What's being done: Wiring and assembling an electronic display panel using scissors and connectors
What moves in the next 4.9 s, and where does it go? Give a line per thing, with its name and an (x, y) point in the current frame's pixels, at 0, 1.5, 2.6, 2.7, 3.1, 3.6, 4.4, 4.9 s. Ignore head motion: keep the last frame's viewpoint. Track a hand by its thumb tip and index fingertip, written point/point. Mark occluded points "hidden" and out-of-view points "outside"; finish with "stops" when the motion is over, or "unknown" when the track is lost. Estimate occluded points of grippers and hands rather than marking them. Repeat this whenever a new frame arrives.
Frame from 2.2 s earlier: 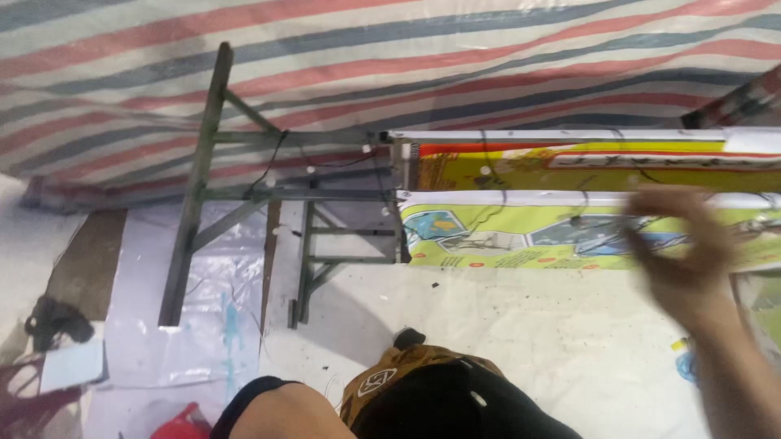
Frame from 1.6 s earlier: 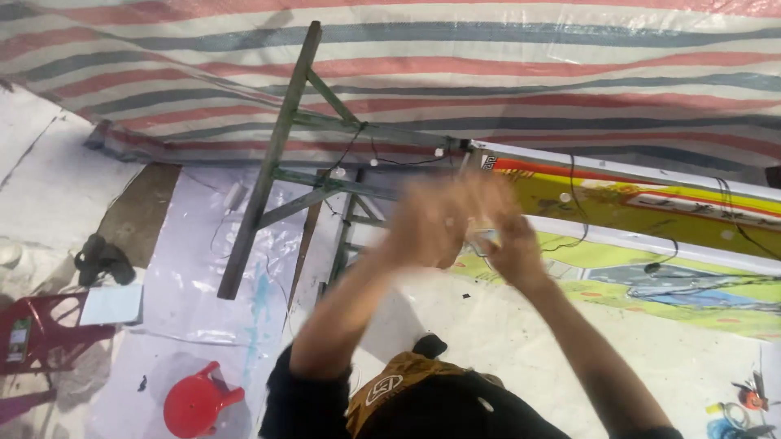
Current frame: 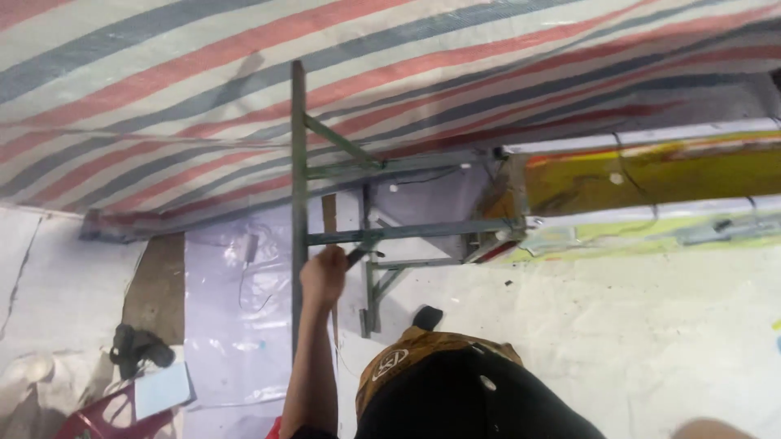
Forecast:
black wire string with white LED bulbs: (622, 177) (622, 177) (622, 177) (622, 177) (622, 177) (622, 177) (619, 192) (607, 191)
left hand: (346, 251)/(344, 258) (339, 250)/(339, 255) (350, 242)/(346, 236) (349, 242)/(343, 229) (488, 237)/(485, 215) (643, 248)/(640, 206) (650, 214)/(616, 193) (628, 191)/(604, 180)

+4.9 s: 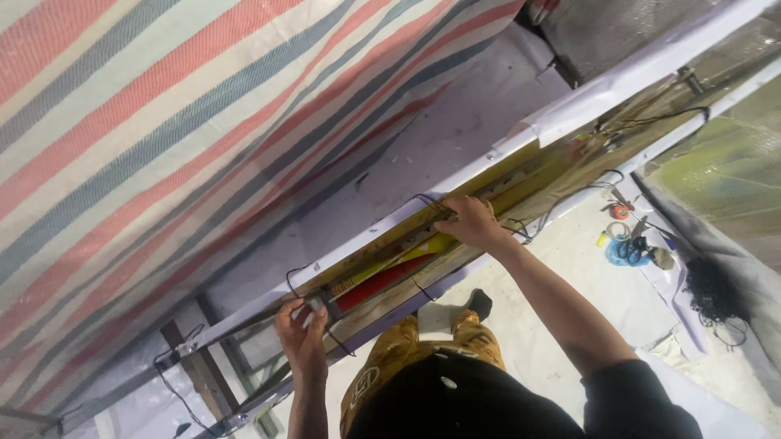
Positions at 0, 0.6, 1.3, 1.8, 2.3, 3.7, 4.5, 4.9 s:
black wire string with white LED bulbs: (314, 307) (318, 277) (433, 284) (377, 313) (385, 301) (382, 272) (399, 272) (403, 276)
left hand: (321, 311)/(303, 302) (305, 298)/(293, 280) (423, 305)/(444, 240) (359, 374)/(363, 387) (392, 360)/(404, 357) (406, 288)/(416, 272) (440, 287)/(436, 298) (437, 290)/(443, 302)
right hand: (436, 224)/(448, 216) (454, 211)/(451, 218) (488, 380)/(461, 367) (498, 320)/(488, 289) (524, 255)/(544, 241) (547, 224)/(547, 222) (477, 256)/(479, 257) (472, 284)/(470, 282)

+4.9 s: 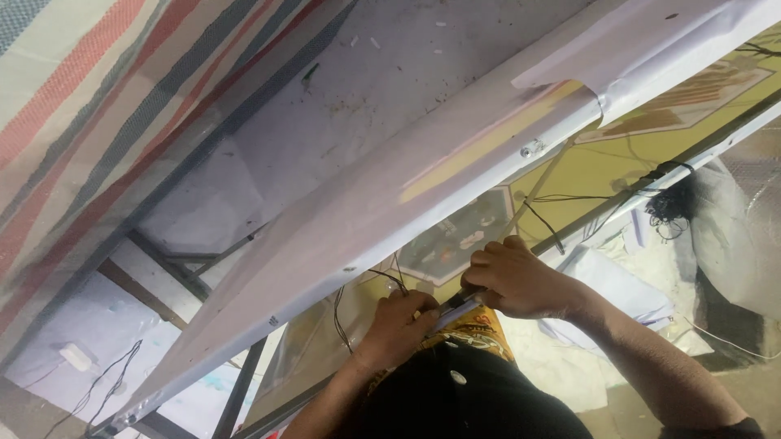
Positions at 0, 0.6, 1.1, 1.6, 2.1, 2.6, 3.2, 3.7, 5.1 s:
black wire string with white LED bulbs: (390, 285) (391, 282) (393, 288) (410, 310) (482, 323) (585, 231) (573, 182) (576, 180) (564, 180)
left hand: (434, 311)/(439, 314) (442, 315)/(447, 303) (447, 319)/(452, 295) (460, 348)/(476, 327) (537, 364)/(552, 347) (643, 244)/(641, 222) (638, 201)/(632, 181) (649, 206)/(644, 198) (627, 191)/(613, 176)
right hand: (476, 299)/(474, 295) (558, 245)/(559, 218) (658, 193)/(675, 160) (677, 185)/(670, 169) (655, 166)/(658, 165) (665, 132)/(677, 148) (665, 163)/(654, 177) (665, 186)/(663, 186) (651, 164)/(618, 187)

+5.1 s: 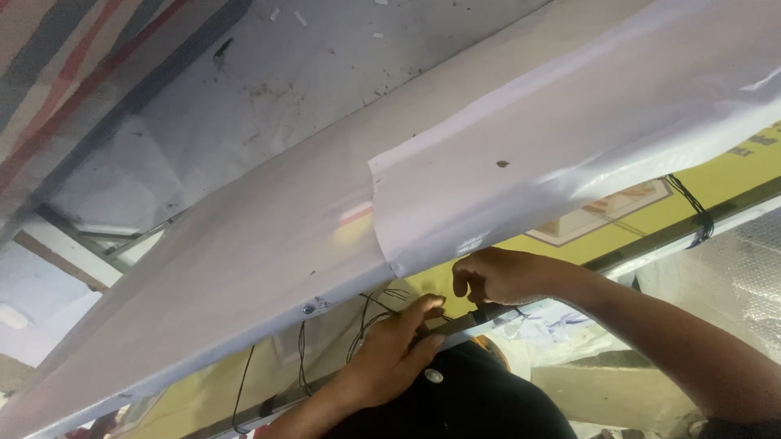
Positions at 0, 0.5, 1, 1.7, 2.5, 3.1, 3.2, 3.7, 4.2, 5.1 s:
black wire string with white LED bulbs: (386, 307) (398, 295) (408, 297) (403, 295) (419, 325) (408, 322) (408, 325) (426, 308) (417, 294) (425, 295)
left hand: (439, 338)/(442, 306) (451, 318)/(463, 317) (468, 347)/(462, 328) (459, 346)/(476, 320) (455, 347)/(473, 324) (429, 335)/(457, 315) (433, 335)/(458, 316) (454, 328)/(444, 313) (428, 302)/(420, 289) (428, 322)/(442, 295)
right hand: (493, 290)/(461, 301) (482, 312)/(477, 311) (485, 331)/(482, 311) (504, 347)/(490, 343) (481, 359)/(469, 349) (463, 346)/(466, 340) (460, 344)/(463, 336) (464, 353)/(465, 345) (476, 352)/(469, 344) (449, 323)/(454, 314)

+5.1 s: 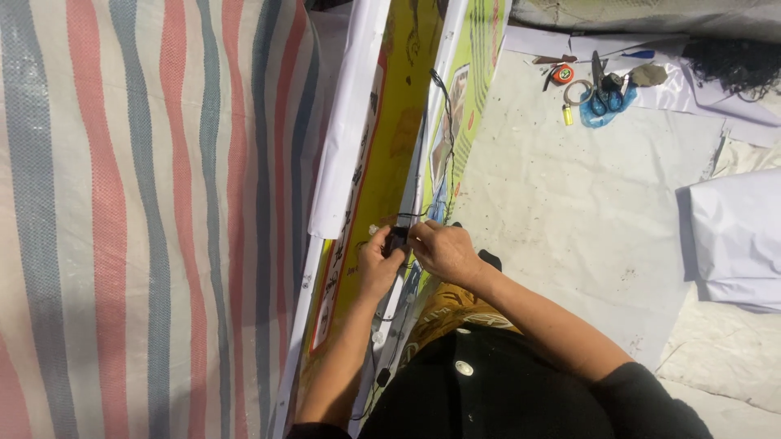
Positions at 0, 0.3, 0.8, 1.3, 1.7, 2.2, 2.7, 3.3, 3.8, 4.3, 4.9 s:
left hand: (405, 254)/(403, 234) (403, 240)/(405, 232) (402, 238)/(402, 237) (399, 240)/(402, 233) (399, 240)/(402, 238) (393, 237)/(400, 234) (394, 239)/(402, 239) (402, 240)/(403, 229) (395, 235)/(400, 247) (399, 225)/(400, 242) (396, 233)/(405, 230)

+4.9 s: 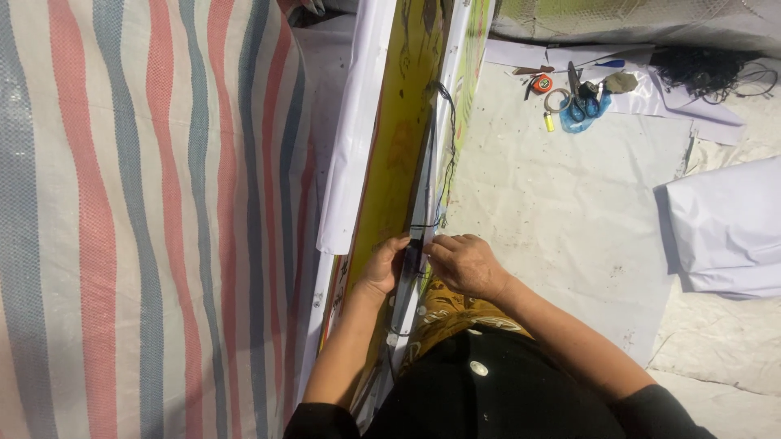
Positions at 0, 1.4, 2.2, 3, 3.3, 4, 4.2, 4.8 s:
black wire string with white LED bulbs: (400, 259) (399, 265) (405, 267) (400, 266) (396, 255) (387, 240) stops
left hand: (404, 243)/(413, 239) (408, 209)/(427, 217) (393, 211)/(418, 226) (413, 242)/(418, 240) (413, 246)/(416, 239) (415, 242)/(414, 237) (415, 239)/(414, 237) (415, 246)/(411, 247)
right hand: (428, 259)/(427, 254) (439, 261)/(427, 253) (441, 261)/(427, 253) (449, 258)/(427, 249) (453, 258)/(428, 248) stops

